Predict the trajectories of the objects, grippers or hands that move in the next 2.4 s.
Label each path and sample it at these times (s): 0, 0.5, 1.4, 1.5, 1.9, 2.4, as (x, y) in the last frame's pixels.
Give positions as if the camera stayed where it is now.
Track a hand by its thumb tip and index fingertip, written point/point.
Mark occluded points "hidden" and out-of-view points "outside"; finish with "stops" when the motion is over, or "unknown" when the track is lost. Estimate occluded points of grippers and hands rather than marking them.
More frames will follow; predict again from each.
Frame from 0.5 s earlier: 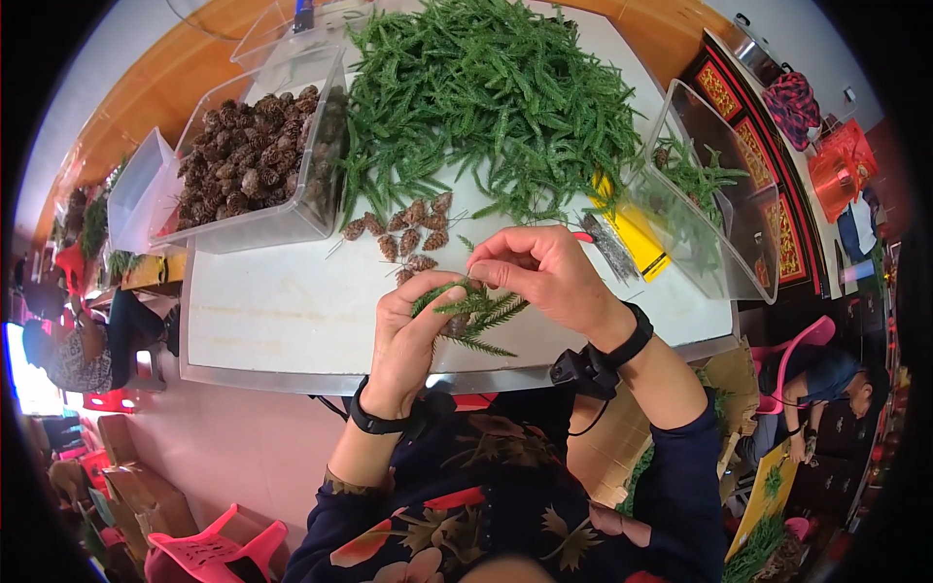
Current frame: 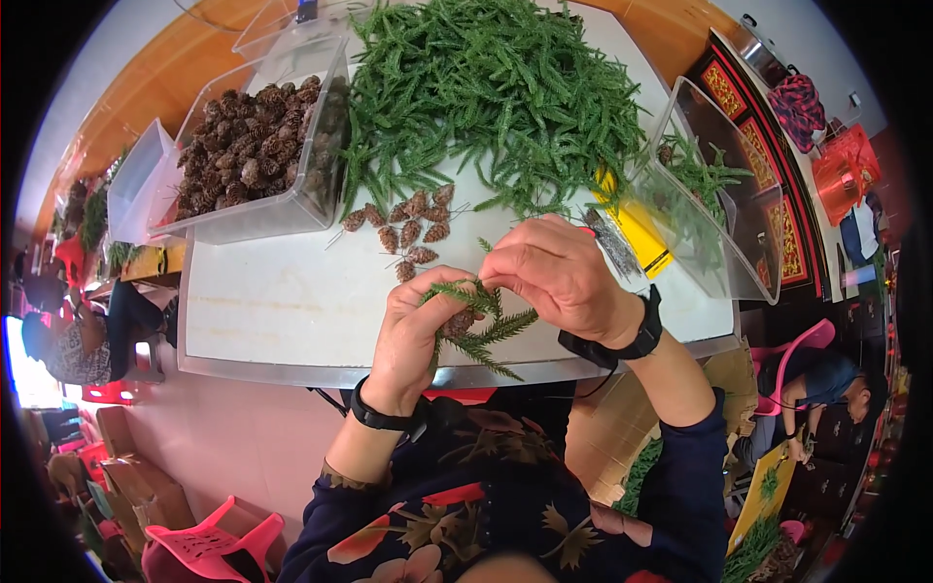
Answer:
green pine sprig bunch with pine cone: (466, 318) (474, 326) (474, 324) (473, 328) (475, 336) (459, 284)
left hand: (463, 289)/(479, 284) (470, 303)/(487, 296) (461, 303)/(477, 295) (460, 309)/(479, 298) (465, 314)/(482, 305) (463, 268)/(465, 262)
right hand: (495, 276)/(494, 268) (501, 296)/(496, 287) (499, 294)/(480, 268) (499, 302)/(478, 280) (499, 303)/(491, 290) (523, 249)/(537, 230)

